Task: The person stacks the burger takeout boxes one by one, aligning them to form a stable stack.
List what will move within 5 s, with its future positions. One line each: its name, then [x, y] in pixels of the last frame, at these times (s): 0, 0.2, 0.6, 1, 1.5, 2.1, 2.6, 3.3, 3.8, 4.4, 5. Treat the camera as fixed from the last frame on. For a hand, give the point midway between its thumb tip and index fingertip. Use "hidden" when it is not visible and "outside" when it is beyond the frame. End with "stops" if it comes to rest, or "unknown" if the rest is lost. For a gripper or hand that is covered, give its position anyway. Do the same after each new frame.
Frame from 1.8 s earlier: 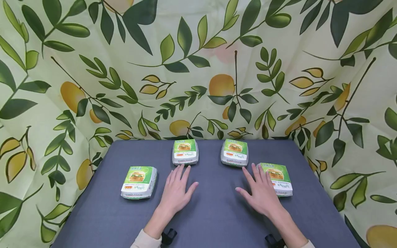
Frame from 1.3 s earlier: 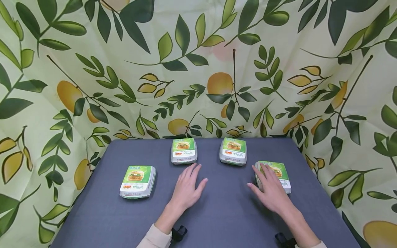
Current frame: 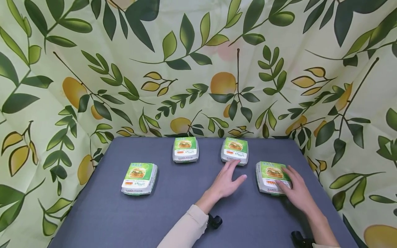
green and white burger box: [274, 178] [274, 178] [273, 178] [268, 179] [263, 180] [253, 182] [243, 182] [229, 181] [220, 180] [213, 180] [210, 180]
left hand: [245, 169] [251, 169] [258, 172] [263, 174] [259, 177] [248, 180] [237, 180] [223, 179] [214, 179] [206, 179] [205, 180]
right hand: [283, 175] [286, 176] [285, 177] [280, 178] [274, 179] [262, 180] [252, 180] [237, 179] [228, 178] [221, 179] [218, 179]

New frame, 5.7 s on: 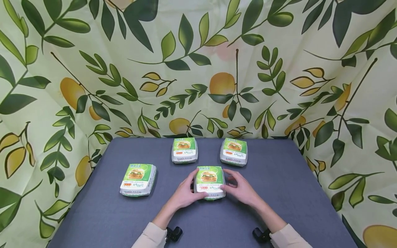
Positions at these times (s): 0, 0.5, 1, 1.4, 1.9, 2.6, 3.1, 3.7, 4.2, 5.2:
green and white burger box: [234, 152] [234, 152] [234, 152] [234, 152] [234, 152] [234, 153] [236, 157] [239, 158] [237, 159] [227, 168]
right hand: [224, 179] [239, 164] [247, 152] [245, 149] [243, 151] [243, 154] [246, 157] [249, 159] [248, 161] [237, 169]

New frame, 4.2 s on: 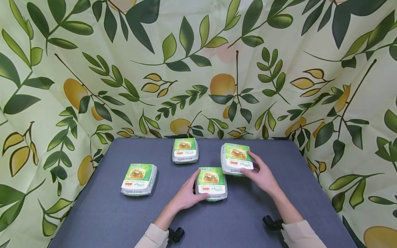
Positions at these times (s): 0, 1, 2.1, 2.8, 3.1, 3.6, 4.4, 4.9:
green and white burger box: [237, 159] [228, 168] [218, 173] [213, 173] stops
right hand: [248, 161] [237, 170] [228, 176] stops

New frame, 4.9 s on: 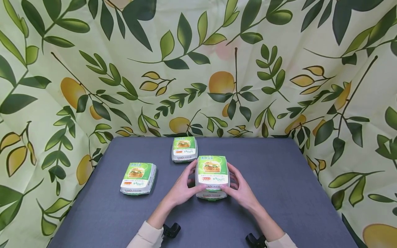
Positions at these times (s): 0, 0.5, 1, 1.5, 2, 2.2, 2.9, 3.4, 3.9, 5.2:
green and white burger box: [184, 149] [184, 149] [184, 149] [186, 149] [186, 149] [186, 149] [186, 148] [185, 144] [184, 142] [193, 149]
left hand: [202, 173] [191, 162] [183, 150] [182, 149] [182, 150] [182, 150] [182, 149] [180, 145] [178, 144] [188, 150]

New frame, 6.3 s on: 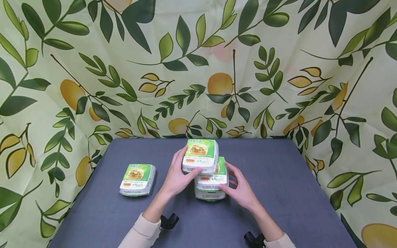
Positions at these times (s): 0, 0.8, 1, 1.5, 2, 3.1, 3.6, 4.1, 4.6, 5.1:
green and white burger box: [200, 156] [205, 158] [207, 159] [210, 160] [212, 162] stops
left hand: [196, 158] [200, 160] [202, 161] [205, 162] [205, 163] [204, 164] [194, 167] [171, 165] [144, 164] [135, 171]
right hand: [224, 176] [227, 167] [226, 167] [226, 166] stops

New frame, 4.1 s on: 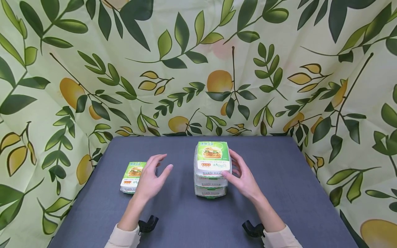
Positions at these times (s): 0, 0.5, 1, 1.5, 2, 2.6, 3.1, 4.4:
green and white burger box: [137, 177] [137, 177] [137, 177] [139, 177] [141, 177] [149, 171] [154, 166] [167, 151]
left hand: [170, 162] [144, 162] [135, 169] [132, 176] [136, 178] [144, 172] [150, 167] [162, 152]

